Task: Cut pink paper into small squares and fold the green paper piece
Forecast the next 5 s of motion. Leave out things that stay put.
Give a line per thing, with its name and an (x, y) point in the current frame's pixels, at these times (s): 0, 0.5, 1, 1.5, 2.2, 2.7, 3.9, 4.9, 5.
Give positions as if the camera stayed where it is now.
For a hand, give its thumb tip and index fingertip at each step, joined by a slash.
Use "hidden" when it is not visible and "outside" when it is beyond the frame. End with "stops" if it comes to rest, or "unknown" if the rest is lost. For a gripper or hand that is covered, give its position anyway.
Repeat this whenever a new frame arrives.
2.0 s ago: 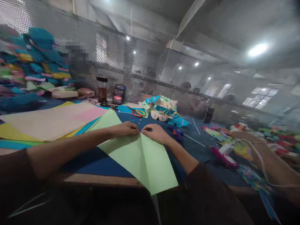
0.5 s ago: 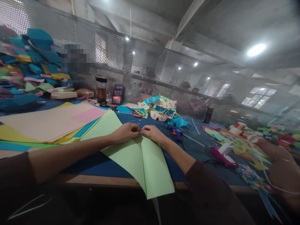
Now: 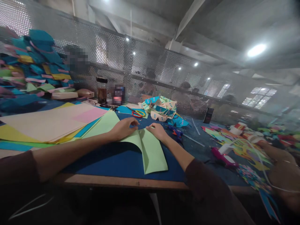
light green triangular paper piece: (133, 139) (135, 146) (136, 147) (137, 147) (137, 147) (138, 147) stops
left hand: (137, 127)/(138, 126) (137, 138)/(141, 135) (138, 138)/(141, 135) (139, 139)/(142, 136) (138, 139)/(142, 136) (138, 141)/(142, 137) (140, 144)/(143, 138) stops
right hand: (146, 127)/(148, 129) (151, 127)/(151, 128) (149, 129)/(150, 128) (152, 129)/(151, 127) (152, 130)/(149, 127) (152, 132)/(147, 131) (154, 135)/(150, 135) stops

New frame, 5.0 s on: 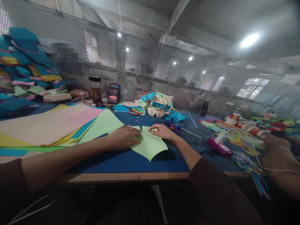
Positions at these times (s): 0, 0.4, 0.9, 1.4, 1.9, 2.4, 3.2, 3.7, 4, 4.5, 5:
light green triangular paper piece: (138, 145) (137, 137) (136, 133) (136, 130) (136, 130) (135, 128) stops
left hand: (138, 141)/(142, 136) (139, 142)/(143, 137) (139, 142)/(143, 137) (139, 143)/(143, 137) (140, 144)/(144, 138) (140, 144)/(145, 138) (140, 144)/(145, 139) (140, 145)/(145, 140) (140, 144)/(145, 140) stops

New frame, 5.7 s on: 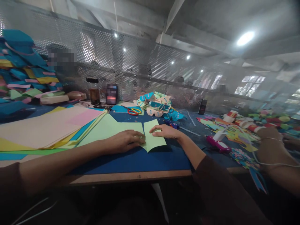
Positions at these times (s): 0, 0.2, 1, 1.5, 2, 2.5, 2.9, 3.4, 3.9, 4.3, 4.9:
left hand: (140, 144)/(146, 144) (139, 144)/(146, 145) (136, 145)/(147, 148) (135, 146)/(148, 150) (135, 147)/(148, 151) (135, 147)/(148, 152) stops
right hand: (153, 135)/(150, 133) (153, 135)/(150, 134) (154, 136)/(151, 136) (154, 139)/(151, 136) (154, 138)/(151, 136) (155, 142)/(152, 139) (155, 143)/(152, 139) (156, 144)/(153, 141) stops

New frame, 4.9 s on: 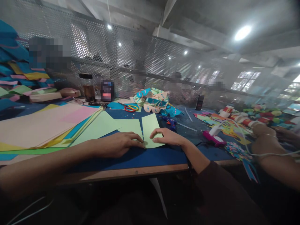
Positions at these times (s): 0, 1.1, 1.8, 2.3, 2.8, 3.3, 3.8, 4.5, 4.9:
light green rectangular paper strip: (152, 131) (152, 131) (153, 131) (152, 131) (157, 119) (150, 120) (144, 128) (150, 106) (129, 93)
left hand: (130, 146)/(147, 149) (131, 148)/(148, 151) (132, 148)/(148, 150) (129, 147)/(147, 151) (130, 146)/(146, 150) (141, 135)/(141, 131) (140, 136)/(134, 138) (135, 139)/(142, 142) (135, 145)/(142, 146)
right hand: (154, 141)/(151, 139) (154, 142)/(151, 140) (154, 141)/(151, 140) (154, 141)/(151, 140) (157, 128)/(155, 128) (153, 132)/(152, 132) (157, 128)/(153, 128) (160, 100)/(160, 100) (135, 85)/(134, 87)

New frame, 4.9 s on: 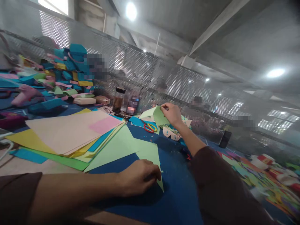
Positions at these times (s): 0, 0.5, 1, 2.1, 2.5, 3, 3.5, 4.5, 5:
light green rectangular paper strip: (156, 115) (141, 116) hidden (144, 119) stops
light green triangular paper piece: (148, 153) (151, 151) (150, 155) (150, 159) (150, 161) (150, 159) (149, 152) (150, 154) (151, 152)
left hand: (152, 179)/(160, 183) (154, 183)/(152, 186) (160, 196)/(153, 194) (140, 152)/(142, 152) (140, 152)/(142, 152) (138, 153)/(142, 148) (137, 151)/(139, 150) (136, 150)/(138, 150) (144, 159)/(140, 151)
right hand: (162, 108)/(161, 108) (143, 117)/(144, 114) unknown

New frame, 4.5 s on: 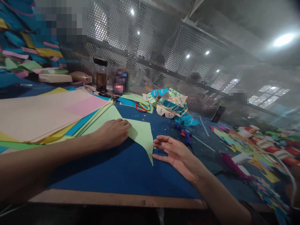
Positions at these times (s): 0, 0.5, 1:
light green triangular paper piece: (142, 134) (142, 131) (142, 124)
left hand: (127, 131)/(130, 130) (136, 139)/(132, 131) (136, 127)/(128, 130)
right hand: (162, 144)/(159, 138) (160, 138)/(156, 135) (155, 133)/(154, 116)

